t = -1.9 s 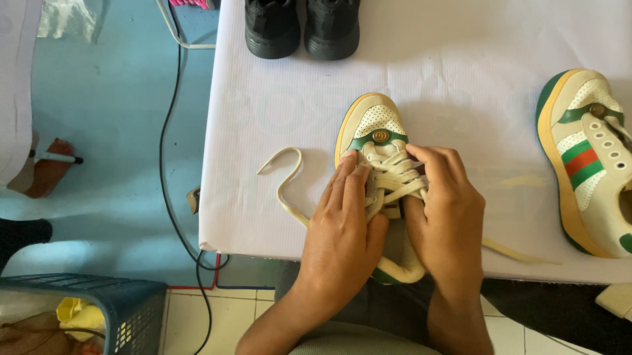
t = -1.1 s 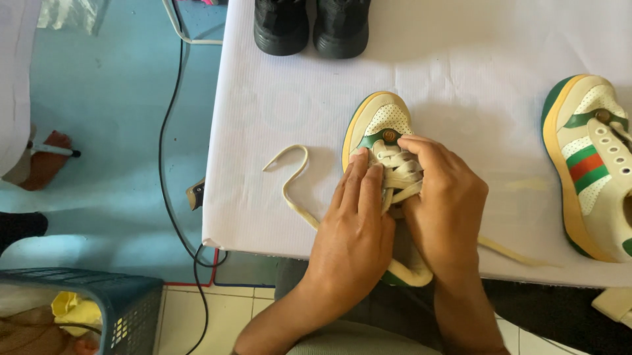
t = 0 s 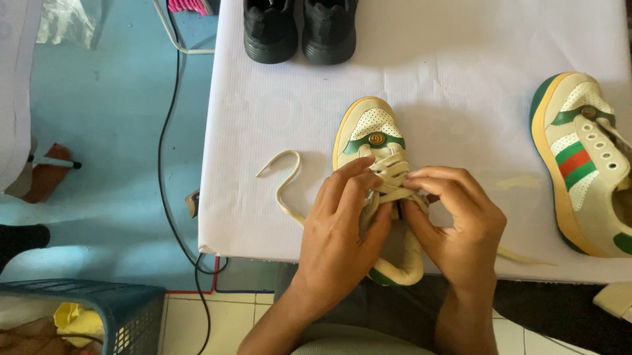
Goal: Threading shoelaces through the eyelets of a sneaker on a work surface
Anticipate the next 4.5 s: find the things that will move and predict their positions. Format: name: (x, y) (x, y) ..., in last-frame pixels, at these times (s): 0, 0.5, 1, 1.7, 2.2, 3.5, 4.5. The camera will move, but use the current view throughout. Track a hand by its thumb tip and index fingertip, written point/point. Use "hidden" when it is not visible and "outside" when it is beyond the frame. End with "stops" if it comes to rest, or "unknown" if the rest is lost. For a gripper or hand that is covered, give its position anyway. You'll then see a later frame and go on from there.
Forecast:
left hand: (385, 204)/(379, 182) (378, 190)/(377, 193) (373, 189)/(376, 193) (360, 201)/(348, 200) (365, 190)/(366, 192) (359, 167)/(373, 155) (357, 168)/(366, 164)
right hand: (411, 190)/(408, 182) (404, 199)/(410, 187) (400, 203)/(411, 193) (437, 195)/(433, 200) (420, 193)/(414, 193) (413, 167)/(399, 157) (410, 164)/(407, 168)

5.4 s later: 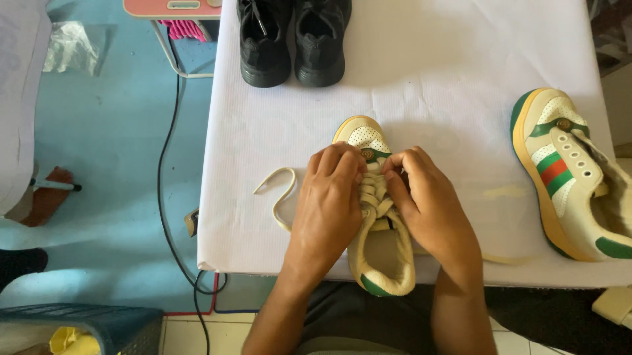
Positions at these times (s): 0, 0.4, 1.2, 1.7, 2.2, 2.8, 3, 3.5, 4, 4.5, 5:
left hand: (348, 176)/(361, 173) (357, 178)/(361, 175) (372, 171)/(370, 174) (373, 173)/(372, 183) (374, 175)/(370, 177) (352, 171)/(350, 166) (340, 182)/(339, 178) (362, 185)/(364, 185) (359, 206)/(340, 193) (361, 225)/(351, 200) (362, 227)/(352, 204)
right hand: (390, 175)/(388, 174) (393, 171)/(388, 173) (393, 172)/(387, 173) (391, 172)/(388, 173) (392, 172)/(390, 172) (399, 177)/(398, 167) (399, 191)/(396, 179) (386, 189)/(385, 181) (405, 217)/(415, 180) (408, 216)/(403, 180) (403, 220)/(398, 179)

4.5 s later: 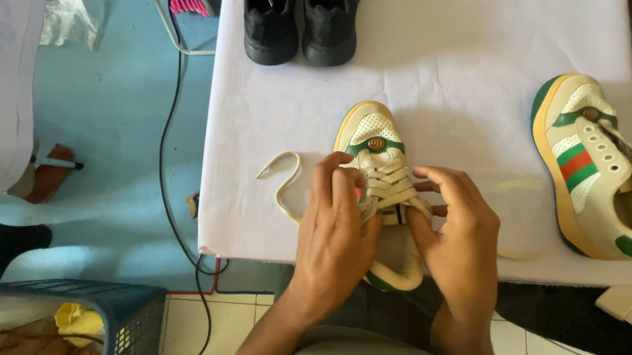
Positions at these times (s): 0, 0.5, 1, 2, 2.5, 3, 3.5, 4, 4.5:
left hand: (369, 216)/(360, 189) (370, 218)/(360, 194) (355, 215)/(360, 209) (395, 210)/(387, 203) (390, 216)/(402, 217) (397, 234)/(399, 224) (374, 201)/(382, 198) (366, 181)/(371, 172) (376, 225)/(375, 172)
right hand: (418, 208)/(416, 170) (413, 212)/(411, 168) (430, 203)/(415, 168) (424, 203)/(414, 168) (424, 199)/(417, 172) (414, 203)/(416, 167) stops

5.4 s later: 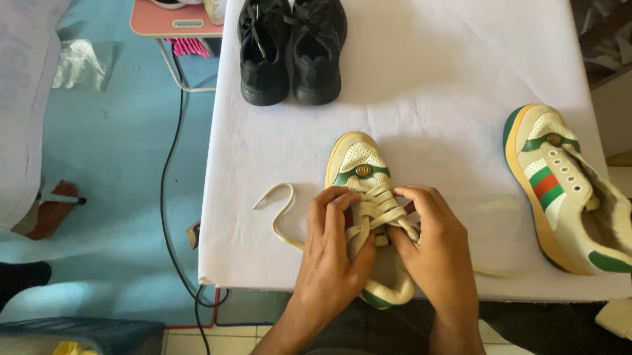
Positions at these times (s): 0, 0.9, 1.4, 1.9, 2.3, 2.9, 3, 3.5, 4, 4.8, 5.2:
cream and green sneaker: (371, 215) (385, 214) (379, 213) (372, 211) (368, 213) (370, 215) stops
left hand: (367, 239)/(358, 198) (385, 236)/(374, 194) (378, 231)/(369, 194) (368, 238)/(358, 195) (356, 247)/(354, 201) (356, 248)/(357, 199) (358, 247)/(357, 202) (361, 246)/(354, 201) (361, 244)/(354, 199) (358, 245)/(359, 194) (353, 254)/(360, 200)
right hand: (398, 226)/(395, 191) (402, 227)/(405, 188) (387, 234)/(398, 189) (377, 228)/(395, 184) (372, 229)/(391, 186) (377, 231)/(392, 189) (377, 232)/(392, 190) (382, 233)/(392, 188) (382, 233)/(392, 189) (384, 234)/(393, 188) (387, 240)/(394, 191)

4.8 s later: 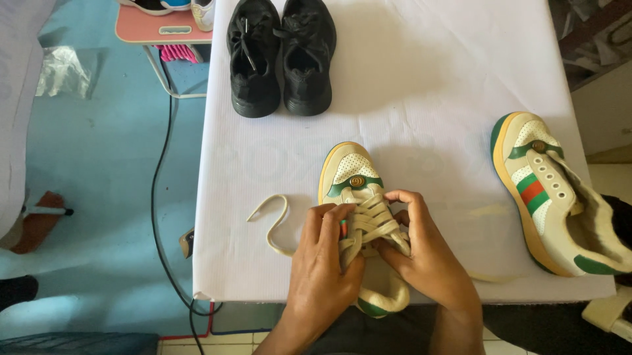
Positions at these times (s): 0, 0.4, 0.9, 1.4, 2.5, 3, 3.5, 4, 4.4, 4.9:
cream and green sneaker: (365, 227) (364, 230) (357, 237) stops
cream flat shoelace: (373, 219) (371, 225) (364, 226) (364, 233) stops
left hand: (353, 258)/(353, 207) (348, 267)/(354, 214) (333, 233)/(339, 219) (346, 220)/(352, 222) (350, 234)/(358, 228) (338, 232)/(342, 233) (333, 241)/(341, 236) (343, 239)/(347, 237) (339, 250)/(336, 244) (334, 257)/(330, 262)
right hand: (378, 244)/(385, 199) (381, 251)/(386, 202) (403, 237)/(399, 214) (376, 223)/(372, 219) (380, 238)/(376, 226) (385, 225)/(390, 227) (394, 233)/(390, 233) (389, 234)/(388, 234) (401, 243)/(397, 229) (412, 241)/(413, 251)

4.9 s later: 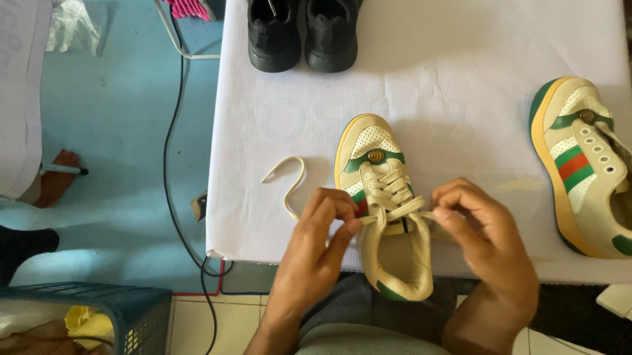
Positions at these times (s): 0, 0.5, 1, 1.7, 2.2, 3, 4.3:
left hand: (357, 220)/(352, 225) (392, 234)/(373, 201) (359, 239)/(349, 201) (360, 233)/(354, 197) (368, 226)/(366, 205) (367, 243)/(363, 207) (366, 184)/(372, 177)
right hand: (439, 209)/(439, 220) (402, 221)/(418, 202) (429, 230)/(422, 184) (423, 218)/(409, 181) (422, 212)/(407, 179) (421, 211)/(413, 192) (407, 214)/(406, 200)

